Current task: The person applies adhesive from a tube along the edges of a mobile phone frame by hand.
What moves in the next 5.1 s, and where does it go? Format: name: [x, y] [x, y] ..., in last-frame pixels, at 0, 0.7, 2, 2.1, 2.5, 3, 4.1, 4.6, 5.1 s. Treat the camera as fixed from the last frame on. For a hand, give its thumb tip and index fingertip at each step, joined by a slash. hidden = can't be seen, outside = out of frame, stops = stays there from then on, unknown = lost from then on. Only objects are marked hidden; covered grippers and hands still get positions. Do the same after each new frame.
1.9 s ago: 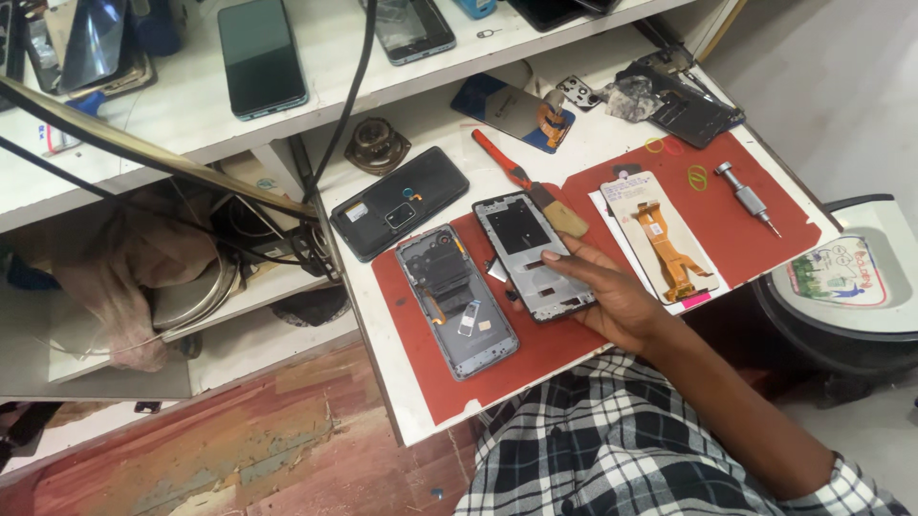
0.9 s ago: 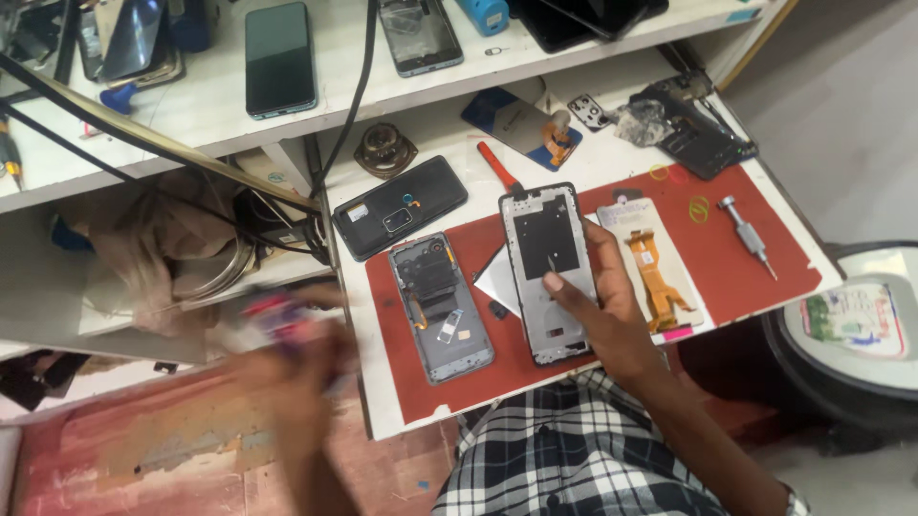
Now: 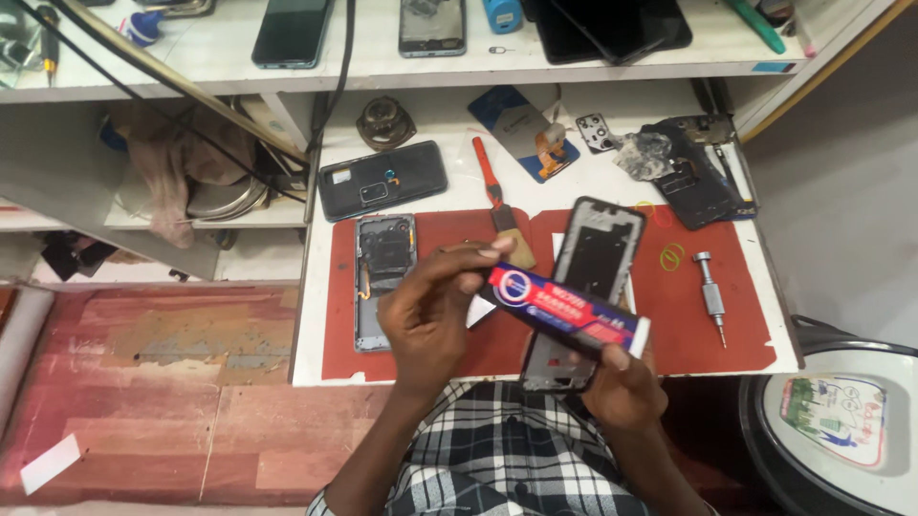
gray and black phone frame: [582, 294] [646, 268] [498, 288] [499, 285] [556, 295] [513, 336] [503, 340] stops
blue and red adhesive tube: [562, 310] [619, 312] [669, 292] [669, 300] [616, 294] [609, 273] [598, 343] [596, 346] [591, 348]
small black tube cap: hidden [519, 276] [394, 265] stops
left hand: [474, 277]/[487, 256] [495, 258]/[500, 257] [442, 317]/[372, 269] [437, 311]/[360, 260] [480, 341]/[477, 261] [453, 294]/[487, 239] [469, 297]/[477, 229] stops
right hand: [610, 344]/[591, 316] [639, 301]/[653, 272] [706, 260]/[663, 278] [712, 262]/[663, 300] [651, 262]/[587, 232] [650, 258]/[583, 216] [610, 344]/[573, 257] [602, 351]/[576, 270] [597, 344]/[574, 270]

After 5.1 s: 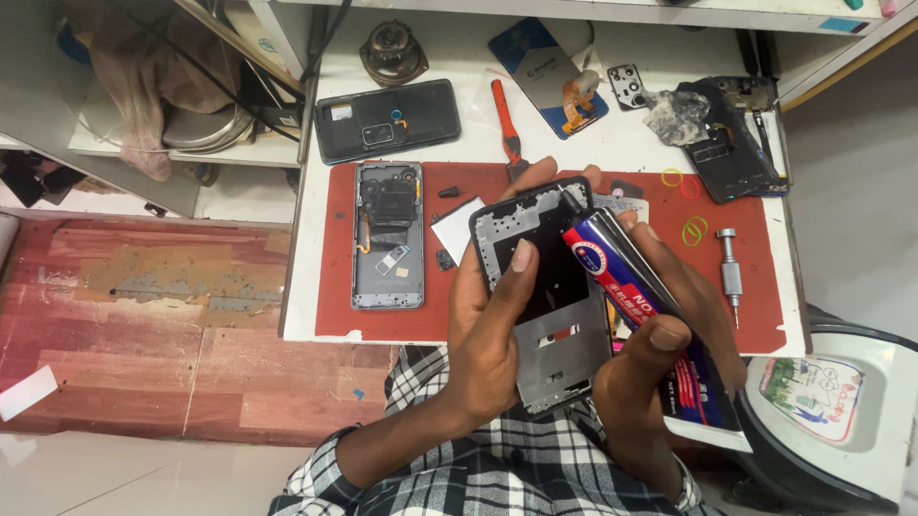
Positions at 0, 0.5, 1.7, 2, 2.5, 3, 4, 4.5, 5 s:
gray and black phone frame: [545, 295] [545, 296] [544, 297] [544, 296] [544, 297] [543, 297] [506, 297] [499, 297] [524, 314]
blue and red adhesive tube: [650, 324] [645, 324] [657, 325] [656, 322] [662, 320] [660, 320] [623, 370] [632, 371] [636, 331]
left hand: [522, 244]/[546, 173] [522, 246]/[546, 176] [523, 246]/[547, 177] [522, 246]/[546, 176] [522, 247]/[545, 177] [519, 248]/[544, 181] [386, 319]/[447, 224] [361, 263]/[440, 214] [413, 219]/[531, 194]
right hand: [664, 318]/[648, 238] [668, 320]/[652, 232] [674, 318]/[660, 239] [675, 315]/[658, 237] [685, 319]/[660, 241] [683, 325]/[665, 245] [676, 401]/[595, 305] [693, 392]/[615, 306] [656, 333]/[634, 262]

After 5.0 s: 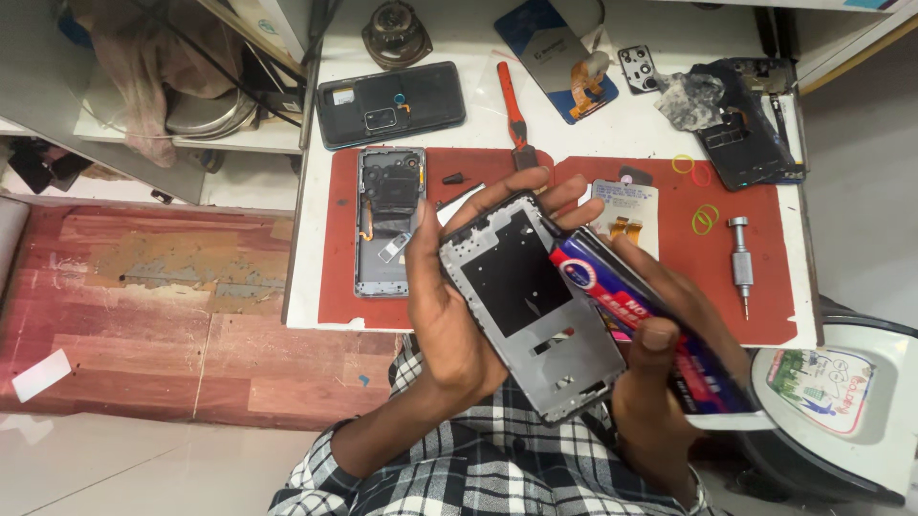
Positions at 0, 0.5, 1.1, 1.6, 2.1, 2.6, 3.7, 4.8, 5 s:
gray and black phone frame: [534, 305] [543, 321] [539, 314] [539, 309] [538, 308] [537, 308] [565, 247] [580, 231] [580, 230]
blue and red adhesive tube: [650, 325] [680, 312] [648, 323] [634, 324] [628, 325] [623, 324] [727, 225] [585, 322] [584, 320]
left hand: [420, 207]/[543, 182] [439, 197]/[565, 189] [433, 206]/[561, 187] [432, 209]/[556, 183] [430, 211]/[553, 180] [431, 213]/[552, 180] [404, 199]/[490, 102] [520, 171]/[605, 181] [522, 170]/[607, 177]
right hand: [671, 328]/[649, 253] [698, 309]/[665, 252] [642, 314]/[640, 245] [623, 311]/[638, 252] [621, 310]/[631, 253] [622, 309]/[631, 253] [777, 229]/[696, 177] [571, 309]/[563, 244] [572, 308]/[562, 244]

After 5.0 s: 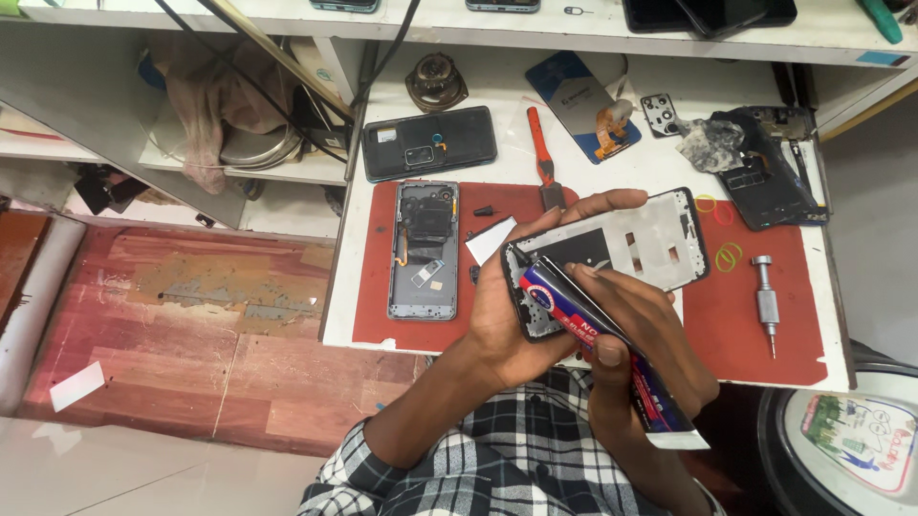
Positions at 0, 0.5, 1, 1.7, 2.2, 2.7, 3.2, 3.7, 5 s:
blue and red adhesive tube: [610, 348] [607, 349] [610, 353] [613, 352] [612, 355] [614, 351] [621, 346] [617, 348] [628, 340]
right hand: [599, 336]/[588, 276] [600, 333]/[590, 275] [608, 331]/[593, 277] [612, 329]/[595, 279] [609, 332]/[595, 278] [615, 332]/[600, 276] [621, 322]/[604, 275] [619, 326]/[604, 277] [632, 320]/[617, 271]

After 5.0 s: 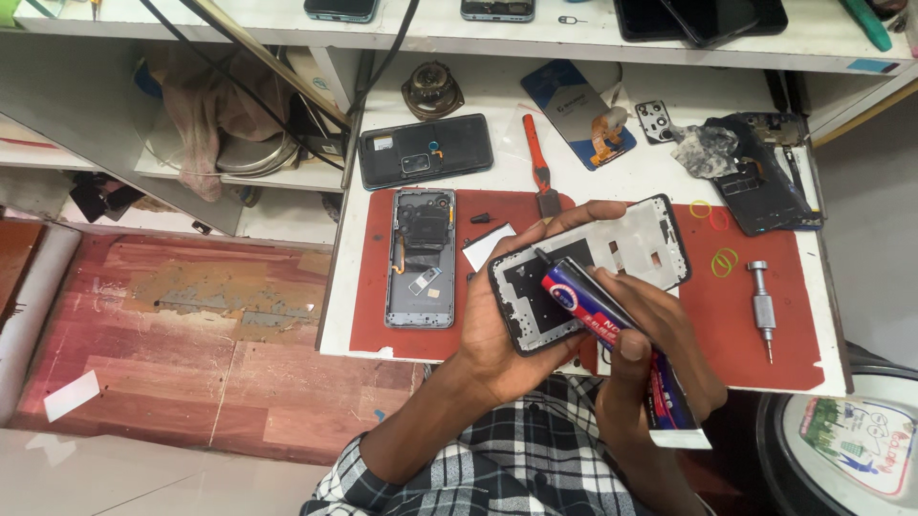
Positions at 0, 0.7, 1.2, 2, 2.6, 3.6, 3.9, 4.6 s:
blue and red adhesive tube: [622, 348] [628, 346] [634, 343] [636, 339] [638, 336] [645, 339] [648, 340] [654, 336]
right hand: [626, 328]/[611, 279] [632, 324]/[617, 278] [636, 322]/[621, 275] [638, 322]/[624, 274] [643, 315]/[628, 269] [652, 317]/[638, 271] [655, 317]/[639, 270] [662, 315]/[644, 272]

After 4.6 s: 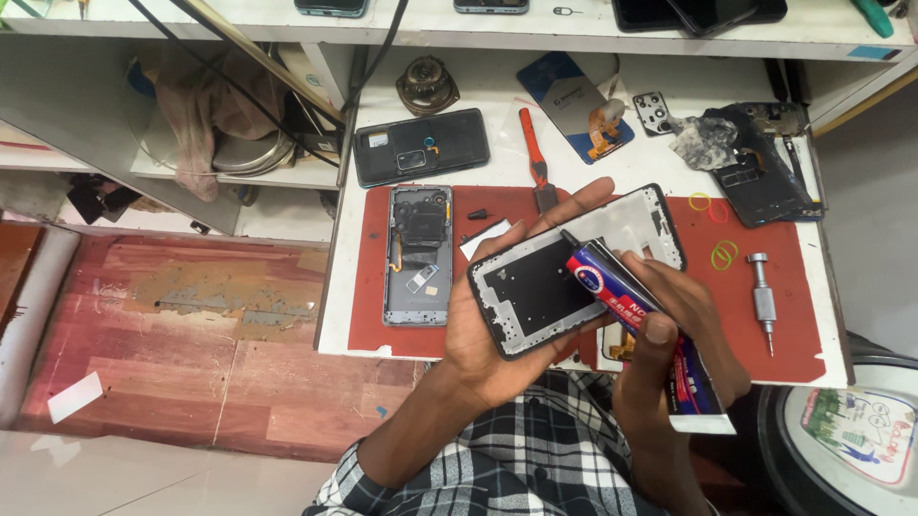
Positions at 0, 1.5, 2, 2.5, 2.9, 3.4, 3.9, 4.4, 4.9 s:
blue and red adhesive tube: [650, 331] [662, 319] [675, 315] [665, 319] [674, 314] [680, 312] [685, 310] [693, 304] [693, 304]
right hand: [656, 309]/[639, 266] [673, 299]/[653, 259] [682, 295]/[663, 255] [676, 297]/[658, 257] [685, 295]/[667, 256] [689, 292]/[673, 252] [697, 289]/[681, 249] [703, 286]/[689, 243] [708, 284]/[690, 246]

